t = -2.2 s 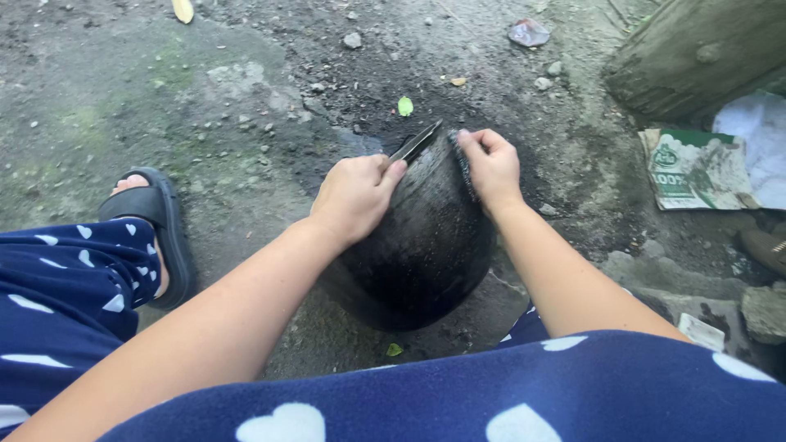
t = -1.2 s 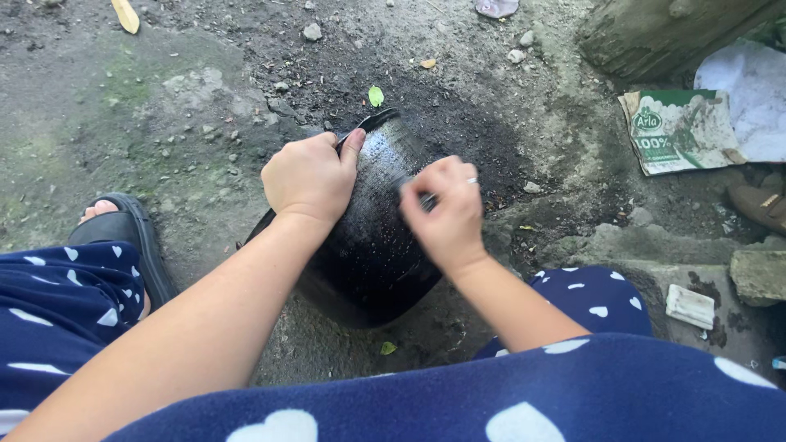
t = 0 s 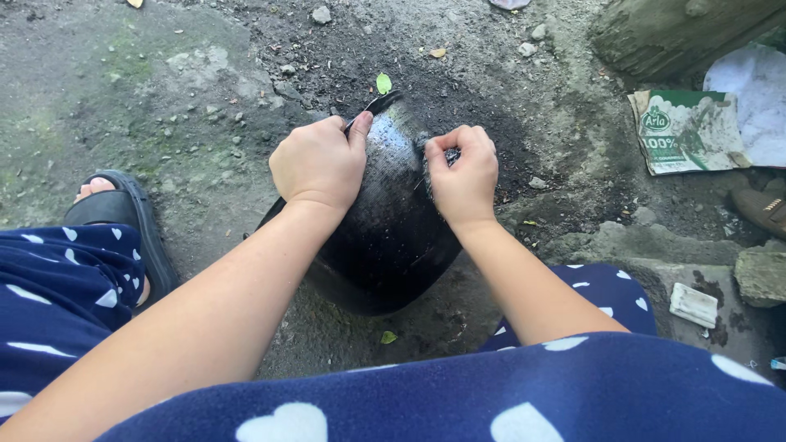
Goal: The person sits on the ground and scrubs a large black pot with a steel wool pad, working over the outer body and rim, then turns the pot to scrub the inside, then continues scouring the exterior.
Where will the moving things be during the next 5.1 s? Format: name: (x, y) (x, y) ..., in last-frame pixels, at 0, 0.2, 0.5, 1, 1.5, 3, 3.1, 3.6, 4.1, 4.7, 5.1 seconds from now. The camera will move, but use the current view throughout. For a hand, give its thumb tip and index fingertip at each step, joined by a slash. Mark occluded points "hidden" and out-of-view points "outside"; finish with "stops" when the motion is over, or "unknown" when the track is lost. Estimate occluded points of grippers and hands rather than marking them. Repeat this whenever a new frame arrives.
steel wool pad: (437, 163) (406, 200) (451, 164) (425, 162) (408, 181) (448, 157) (435, 165) (448, 158) (418, 145) (417, 141) (385, 199)
right hand: (422, 146)/(432, 151) (394, 186)/(404, 190) (438, 139)/(448, 144) (420, 153)/(432, 159) (399, 167)/(409, 169) (445, 141)/(454, 147) (428, 159)/(437, 164) (441, 143)/(447, 145) (412, 140)/(418, 140) (411, 133)/(419, 133) (378, 184)/(384, 181)

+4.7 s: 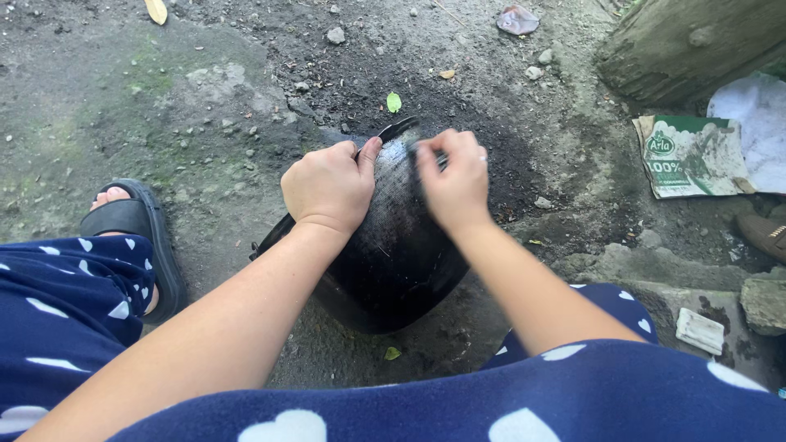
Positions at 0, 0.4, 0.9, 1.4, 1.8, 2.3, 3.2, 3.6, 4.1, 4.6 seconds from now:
steel wool pad: (429, 160) (397, 216) (439, 169) (446, 159) (419, 165) (399, 201) (416, 144) (427, 137) (430, 146) (438, 148)
right hand: (423, 153)/(431, 153) (391, 201)/(397, 198) (430, 162)/(437, 167) (441, 144)/(446, 149) (418, 161)/(426, 160) (390, 189)/(395, 184) (401, 137)/(411, 140) (417, 127)/(426, 128) (421, 121)/(431, 123) (425, 120)/(430, 122)

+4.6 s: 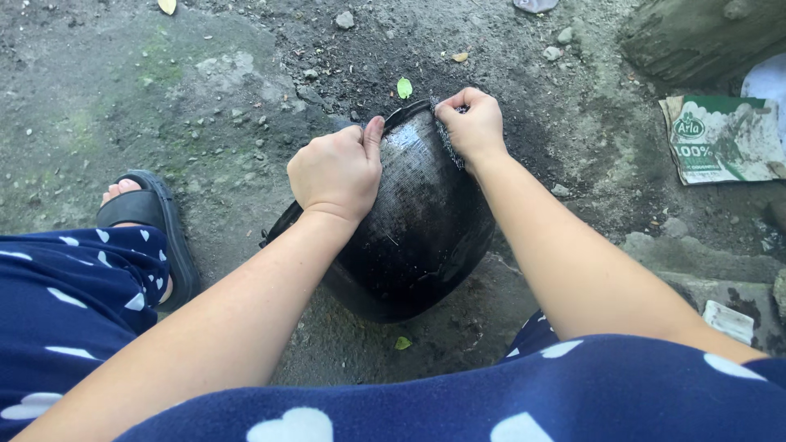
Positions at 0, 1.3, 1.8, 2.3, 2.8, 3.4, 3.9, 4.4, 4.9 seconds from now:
steel wool pad: (448, 135) (476, 173) (467, 170) (430, 198) (453, 174) (475, 172) (483, 181) (445, 198) (444, 211)
left hand: (380, 120)/(361, 158) (389, 118)/(365, 154) stops
right hand: (435, 106)/(441, 108) (473, 147)/(476, 151) (460, 157)/(470, 160) (426, 183)/(436, 182) (447, 162)/(456, 167) (478, 156)/(482, 164) (484, 163)/(489, 169) (443, 186)/(452, 190) (446, 197)/(457, 201)

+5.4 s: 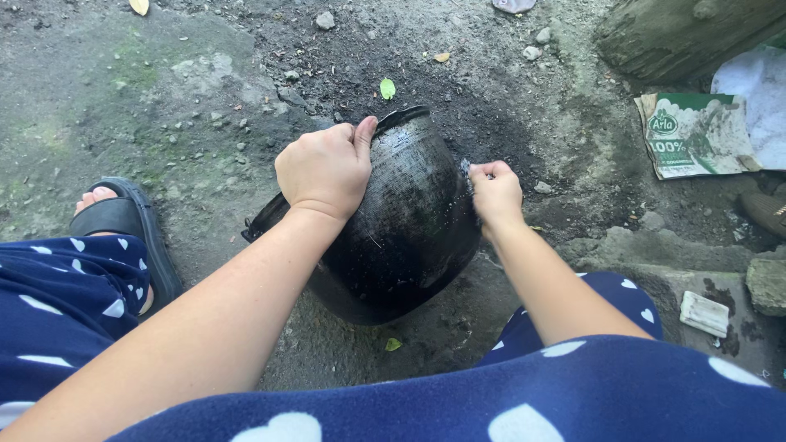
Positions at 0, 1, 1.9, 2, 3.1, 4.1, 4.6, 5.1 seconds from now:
large black pot: (376, 221) (375, 217) (358, 238) (362, 257) (370, 221) stops
steel wool pad: (470, 180) (424, 196) (447, 195) (432, 208) (441, 163) (372, 220) (436, 155) (424, 150)
left hand: (373, 119)/(351, 156) (378, 116)/(356, 152) (365, 138)/(337, 171) (399, 174)/(359, 176) (356, 128)/(339, 155) (358, 118)/(338, 145) stops
right hand: (470, 164)/(473, 171) (419, 188)/(428, 189) (448, 180)/(452, 185) (429, 201)/(437, 203) (435, 137)/(443, 143) (366, 219)/(375, 216) (430, 135)/(441, 141) (420, 142)/(431, 149)

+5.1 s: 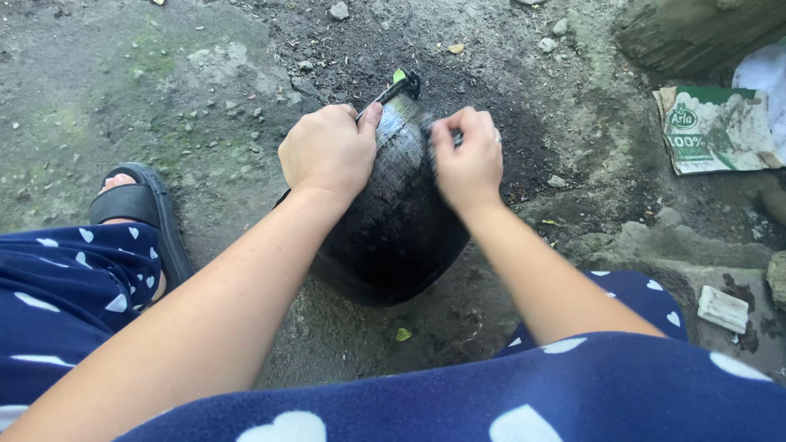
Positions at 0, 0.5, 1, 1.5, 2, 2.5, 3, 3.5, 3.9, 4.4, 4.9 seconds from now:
steel wool pad: (440, 136) (392, 209) (429, 187) (452, 152) (434, 189) (469, 164) (445, 150) (395, 214) (463, 147) (431, 171) (418, 208)
left hand: (377, 106)/(355, 136) (378, 103)/(355, 132) (386, 105)/(364, 133) (374, 106)/(352, 135) (393, 103)/(370, 128) (382, 115)/(359, 136) (392, 114)/(370, 143) (397, 113)/(373, 142) (396, 120)/(376, 144) (357, 104)/(340, 135) (362, 108)/(345, 140)
right hand: (436, 129)/(446, 135) (390, 212)/(399, 208) (423, 177)/(433, 178) (449, 125)/(456, 130) (425, 182)/(433, 179) (462, 134)/(464, 141) (443, 145)/(452, 148) (398, 214)/(406, 213) (462, 129)/(468, 138) (427, 157)/(437, 159) (428, 201)/(435, 203)

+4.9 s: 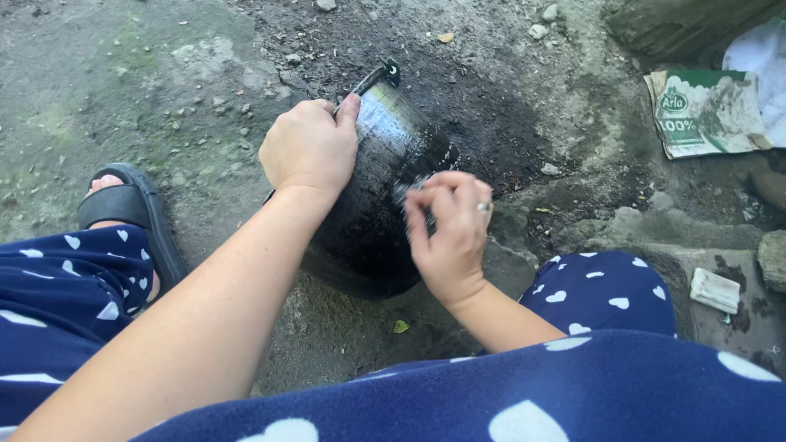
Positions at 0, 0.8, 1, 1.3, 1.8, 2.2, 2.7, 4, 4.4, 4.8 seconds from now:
large black pot: (370, 194) (368, 194) (377, 193) (369, 190) (374, 195) (369, 195) (368, 190) (377, 200) (388, 205) (394, 206)
steel wool pad: (414, 200) (407, 149) (449, 136) (397, 182) (444, 133) (404, 164) (386, 183) (396, 183) (463, 134) (426, 204)
left hand: (358, 99)/(340, 132) (356, 99)/(336, 130) (356, 100)/(337, 132) (360, 93)/(338, 125) (361, 103)/(341, 133) (363, 100)/(342, 132) (362, 92)/(340, 123) (394, 103)/(370, 136) (409, 111)/(383, 141) (410, 111)/(380, 141)
right hand: (424, 194)/(431, 195) (405, 147)/(413, 146) (437, 103)/(444, 110) (388, 173)/(398, 169) (436, 108)/(445, 114) (405, 162)/(413, 159) (386, 173)/(396, 169) (400, 175)/(410, 171) (457, 122)/(464, 127) (408, 198)/(418, 181)

